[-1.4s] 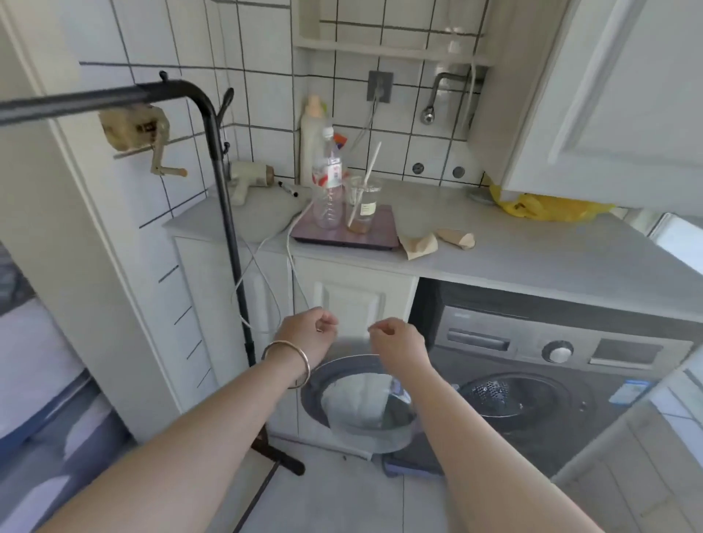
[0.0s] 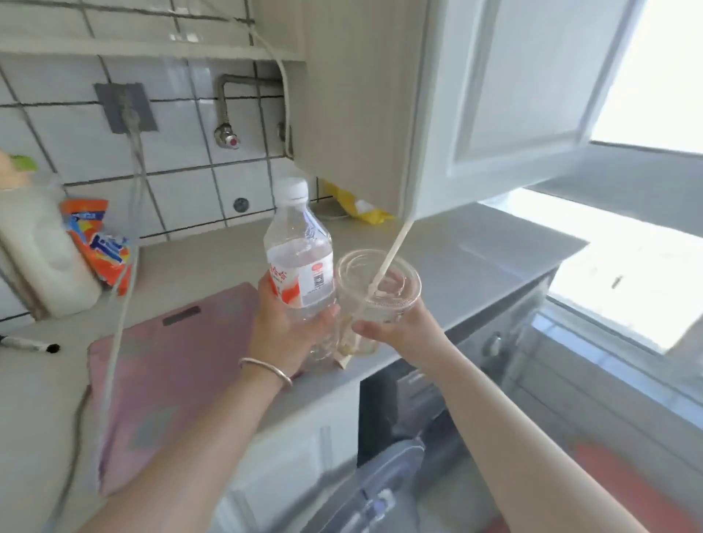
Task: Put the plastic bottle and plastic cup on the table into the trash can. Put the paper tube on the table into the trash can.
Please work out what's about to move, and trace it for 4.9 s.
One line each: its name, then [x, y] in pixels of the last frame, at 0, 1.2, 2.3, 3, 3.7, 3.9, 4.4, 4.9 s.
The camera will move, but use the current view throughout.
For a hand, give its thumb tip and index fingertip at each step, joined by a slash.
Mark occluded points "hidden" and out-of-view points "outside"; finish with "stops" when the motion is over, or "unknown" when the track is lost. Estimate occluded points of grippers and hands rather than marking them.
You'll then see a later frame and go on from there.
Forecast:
clear plastic bottle with red and white label: [301, 275] hidden outside outside hidden hidden hidden hidden
clear plastic cup with straw: [371, 302] hidden outside outside hidden hidden hidden hidden

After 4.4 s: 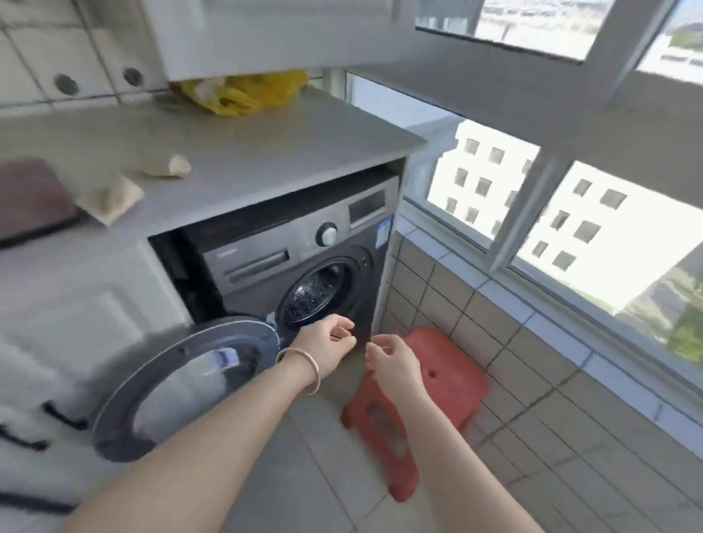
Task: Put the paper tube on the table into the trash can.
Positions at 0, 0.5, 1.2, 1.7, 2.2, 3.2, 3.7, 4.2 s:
wide flattened paper tube: [111, 200] [111, 200] [118, 202] [162, 151] [351, 289] outside outside outside
narrow flattened paper tube: [163, 166] [163, 166] [157, 167] [212, 132] [394, 295] outside outside outside
left hand: [354, 338]/[356, 327] [106, 234]/[113, 222] [135, 205]/[120, 171] [179, 145]/[166, 120] [373, 292]/[377, 270] outside outside outside
right hand: [368, 343]/[368, 340] [156, 219]/[155, 212] [154, 177]/[159, 155] [200, 143]/[205, 150] [371, 292]/[374, 302] outside outside outside

